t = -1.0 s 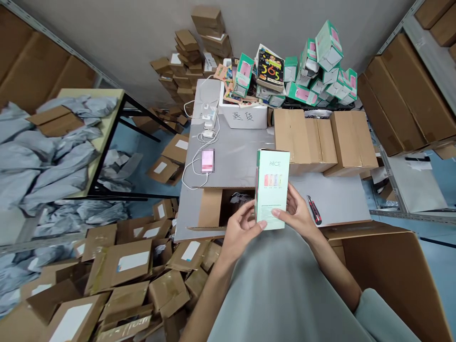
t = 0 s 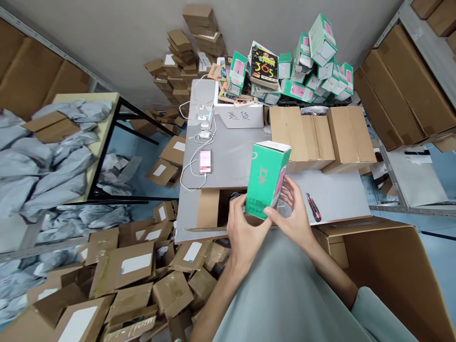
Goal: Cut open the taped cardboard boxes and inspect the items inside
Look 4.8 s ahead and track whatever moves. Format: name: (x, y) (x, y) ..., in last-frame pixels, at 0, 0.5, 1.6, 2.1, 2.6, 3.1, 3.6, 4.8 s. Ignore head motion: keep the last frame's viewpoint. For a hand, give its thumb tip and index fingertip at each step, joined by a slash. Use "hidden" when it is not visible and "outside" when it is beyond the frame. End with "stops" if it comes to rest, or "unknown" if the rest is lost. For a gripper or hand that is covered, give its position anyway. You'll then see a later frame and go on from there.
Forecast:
green and pink product box: (266, 181) (270, 180) (286, 171) (271, 145) (273, 69) (277, 64) stops
open cardboard box with packing paper: (222, 209) (222, 209) (222, 209) (222, 209) (222, 209) (222, 209) (222, 209) outside
left hand: (271, 211)/(253, 197) (273, 211)/(260, 195) (270, 194)/(266, 176) (269, 162)/(259, 155) (273, 82)/(263, 81) (243, 142)/(237, 135) (192, 227)/(192, 225) outside
right hand: (267, 204)/(283, 174) (273, 199)/(281, 174) (287, 182)/(284, 172) (275, 162)/(271, 150) (276, 79)/(273, 77) (285, 103)/(284, 102) (283, 202)/(278, 202) outside/(132, 328)

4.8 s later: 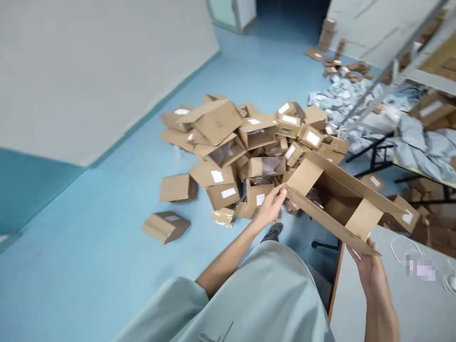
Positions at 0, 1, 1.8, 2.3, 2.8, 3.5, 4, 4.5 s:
open cardboard box with packing paper: (336, 201) (267, 144) hidden hidden hidden hidden hidden hidden
left hand: (287, 191)/(292, 187) (255, 175)/(253, 174) (386, 318)/(378, 299) outside outside outside outside (406, 305)/(405, 298)
right hand: (373, 243)/(362, 232) (308, 170)/(300, 170) outside outside outside outside unknown

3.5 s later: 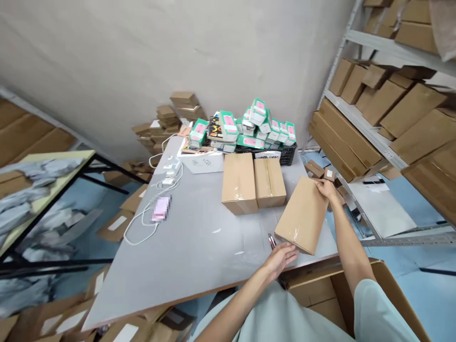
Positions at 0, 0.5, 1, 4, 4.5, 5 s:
long taped cardboard box with white label: (303, 215) (270, 231) (190, 257) (206, 267) (204, 257) (207, 253)
left hand: (297, 248)/(292, 247) (233, 262)/(240, 251) (144, 272)/(151, 259) (138, 302)/(163, 299) (152, 285)/(163, 280) (146, 299)/(167, 298)
right hand: (313, 181)/(315, 182) (307, 206)/(320, 198) (233, 252)/(244, 249) (244, 276)/(248, 273) (242, 258)/(246, 250) (241, 273)/(245, 266)

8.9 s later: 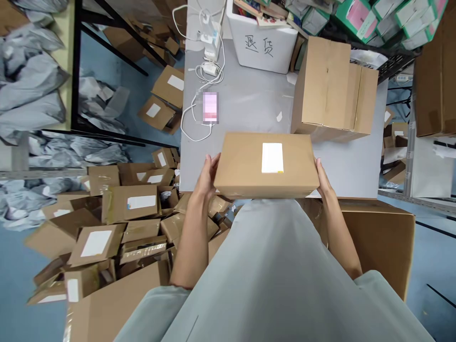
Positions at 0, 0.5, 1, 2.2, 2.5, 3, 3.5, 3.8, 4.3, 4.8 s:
tall taped cardboard box: (322, 87) (322, 87) (322, 87) (345, 92) (350, 92) stops
small taped cardboard box: (361, 101) (361, 101) (361, 101) (387, 103) (393, 104) stops
red and black utility knife: (324, 181) (324, 181) (324, 181) (324, 181) (324, 176) (336, 169) (254, 170) (242, 171) (235, 171) (234, 172)
left hand: (207, 153)/(227, 155) (213, 165)/(227, 163) (220, 172)/(223, 165) unknown
right hand: (317, 158)/(303, 157) (330, 167)/(315, 168) (316, 176)/(313, 179) unknown

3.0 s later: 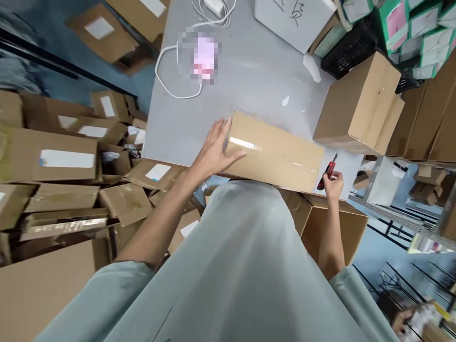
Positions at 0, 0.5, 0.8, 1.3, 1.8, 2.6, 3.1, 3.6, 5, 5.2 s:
long taped cardboard box with white label: (274, 153) (270, 155) (269, 152) (267, 151) (266, 150) (267, 148) (268, 150) (261, 151) (308, 164) (299, 165)
red and black utility knife: (328, 172) (261, 156) (245, 154) (240, 153) (239, 154) (228, 154) (263, 162) (320, 175) (366, 178) (352, 175)
left hand: (245, 153)/(228, 119) (245, 167)/(240, 135) (247, 165)/(241, 134) (247, 164)/(241, 133) (247, 164)/(241, 133) (246, 163)/(238, 132) (244, 163)/(235, 130) (243, 162)/(224, 127) unknown
right hand: (323, 175)/(329, 174) (277, 167)/(275, 155) (271, 161)/(261, 154) (271, 159)/(254, 155) (268, 163)/(252, 155) (257, 168)/(242, 158) (287, 171)/(272, 166) (331, 181)/(317, 178) (343, 174)/(346, 185) (333, 174)/(337, 184)

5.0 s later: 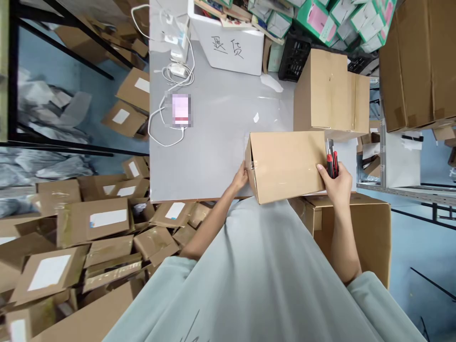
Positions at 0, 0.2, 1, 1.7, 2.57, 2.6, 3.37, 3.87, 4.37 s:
long taped cardboard box with white label: (286, 165) (277, 168) (271, 170) (272, 171) (273, 169) (274, 168) (279, 162) (272, 161) (270, 161)
red and black utility knife: (332, 161) (318, 163) (258, 196) (243, 182) (251, 219) (252, 218) (327, 176) (322, 184) (318, 184)
right hand: (317, 165)/(327, 174) (306, 167)/(316, 176) (259, 210)/(260, 193) (250, 205)/(246, 180) (267, 238)/(254, 218) (270, 237)/(257, 218) (323, 185)/(324, 186) (323, 197)/(326, 182) (318, 198)/(321, 181)

